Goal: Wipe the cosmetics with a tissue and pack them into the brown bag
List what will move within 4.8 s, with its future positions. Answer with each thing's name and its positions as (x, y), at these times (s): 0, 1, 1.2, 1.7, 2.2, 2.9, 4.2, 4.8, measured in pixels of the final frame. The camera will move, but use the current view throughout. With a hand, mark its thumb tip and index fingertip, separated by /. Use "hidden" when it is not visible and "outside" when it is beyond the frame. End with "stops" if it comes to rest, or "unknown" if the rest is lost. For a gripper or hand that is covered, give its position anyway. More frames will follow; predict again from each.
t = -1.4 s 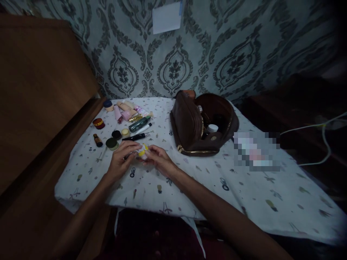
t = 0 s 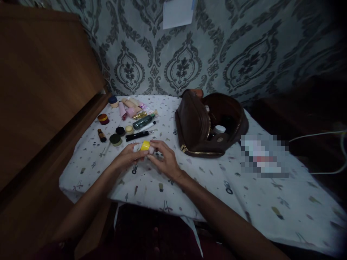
small jar with yellow lid: (145, 147) (155, 147) (155, 147) (147, 151) (154, 143) (151, 148) (187, 145) (256, 126)
white tissue: (137, 148) (150, 147) (154, 152) (141, 145) (145, 153) (139, 155) (173, 150) hidden
left hand: (150, 152)/(146, 151) (149, 151)/(153, 142) (152, 154)/(159, 149) (146, 138)/(144, 146) (148, 139)/(151, 150) (146, 141)/(143, 151) (185, 138)/(178, 140) (205, 143)/(221, 135)
right hand: (148, 154)/(147, 146) (148, 154)/(150, 140) (151, 156)/(150, 140) (146, 160)/(146, 145) (151, 148)/(153, 137) (151, 151)/(149, 145) (186, 151)/(188, 138) (258, 130)/(261, 121)

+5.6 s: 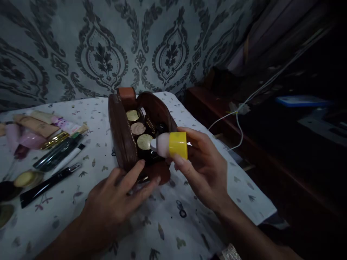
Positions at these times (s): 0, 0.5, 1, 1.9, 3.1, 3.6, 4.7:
small jar with yellow lid: (172, 145) (144, 144) hidden hidden (143, 156) stops
left hand: (130, 191)/(156, 179) (132, 184)/(157, 180) (130, 184)/(157, 178) (124, 180)/(159, 178) (131, 185)/(156, 176) (128, 186)/(156, 177) (127, 186)/(154, 178)
right hand: (173, 155)/(176, 130) (146, 140)/(149, 133) (140, 160)/(143, 159) unknown

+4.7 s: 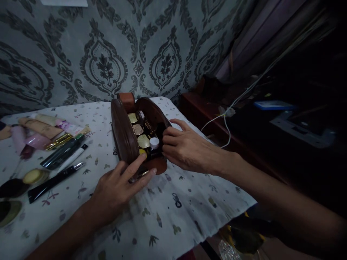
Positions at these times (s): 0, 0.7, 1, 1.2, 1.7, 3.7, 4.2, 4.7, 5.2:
small jar with cream lid: (34, 177) (34, 177) (34, 177) (34, 177) (34, 177) hidden (29, 178) (28, 177) (55, 196)
left hand: (129, 178)/(153, 170) (102, 201)/(110, 189) (83, 216)/(92, 205) (45, 213)/(63, 205) outside unknown
right hand: (162, 152)/(170, 156) (150, 177)/(140, 179) (86, 230)/(79, 231) (52, 216)/(50, 217) (23, 227)/(28, 223) (103, 243)/(112, 241) outside unknown

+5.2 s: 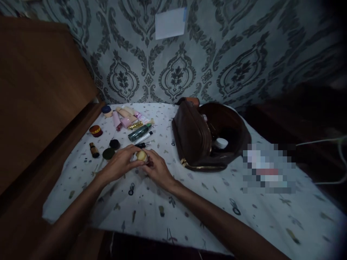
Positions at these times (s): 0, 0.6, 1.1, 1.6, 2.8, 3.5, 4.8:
small jar with cream lid: (142, 156) (147, 163) (145, 160) (145, 162) hidden hidden hidden
small black jar: (114, 144) (114, 144) (116, 143) (126, 144) (164, 170) (161, 169) (240, 144)
left hand: (144, 160)/(144, 154) (146, 159)/(145, 159) (119, 143)/(117, 139) (129, 147)/(128, 141) (167, 160)/(169, 160) (168, 147)/(168, 152) (201, 148)/(199, 149)
right hand: (142, 164)/(140, 149) (147, 168)/(142, 157) (145, 167)/(144, 157) (144, 166)/(144, 151) (153, 175)/(156, 163) (154, 176)/(158, 160) (235, 148)/(240, 134)

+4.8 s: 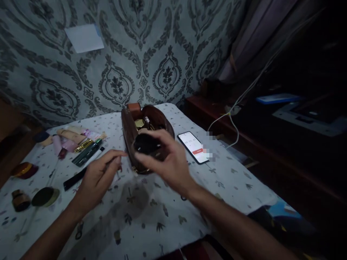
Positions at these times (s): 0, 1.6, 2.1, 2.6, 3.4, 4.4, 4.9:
small jar with cream lid: hidden hidden hidden hidden hidden (82, 191) (91, 185)
green bottle: (88, 152) (88, 152) (88, 152) (88, 152) (88, 152) (90, 150) (63, 156)
left hand: (120, 157)/(128, 156) (131, 151)/(144, 139) (133, 151)/(145, 136) (128, 155)/(143, 138) (110, 178)/(117, 171) (85, 158)/(82, 153) (53, 170)/(58, 163)

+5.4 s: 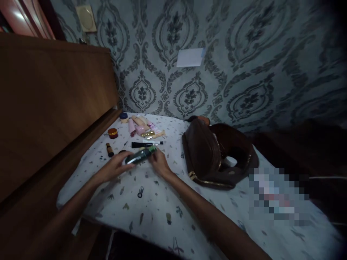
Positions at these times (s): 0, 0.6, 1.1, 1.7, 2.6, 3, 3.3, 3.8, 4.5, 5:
white tissue: hidden hidden hidden hidden hidden hidden (122, 163) (144, 170) (129, 170) (156, 175)
small jar with cream lid: (148, 160) (145, 152) stops
green bottle: (141, 155) (148, 177) (150, 180) (149, 186) (149, 186) (149, 184) (149, 183) (151, 179) (147, 177) (139, 171)
round jar with dark green lid: (123, 156) (123, 156) (123, 156) (123, 156) (128, 148) stops
left hand: (135, 164)/(136, 158) (119, 149)/(120, 153) (92, 156)/(94, 155) (92, 154)/(93, 155) (131, 150)/(127, 147) (130, 148)/(125, 142) (126, 171)/(130, 162) (144, 174)/(149, 168) (132, 170)/(135, 169) (153, 181)/(157, 178)
right hand: (148, 153)/(145, 150) (155, 178)/(154, 172) (156, 184)/(155, 177) (160, 173)/(157, 166) (165, 173)/(166, 162) (158, 189)/(156, 176) (157, 191)/(155, 181) (156, 187)/(156, 174) (156, 184)/(156, 177) (159, 181)/(157, 175)

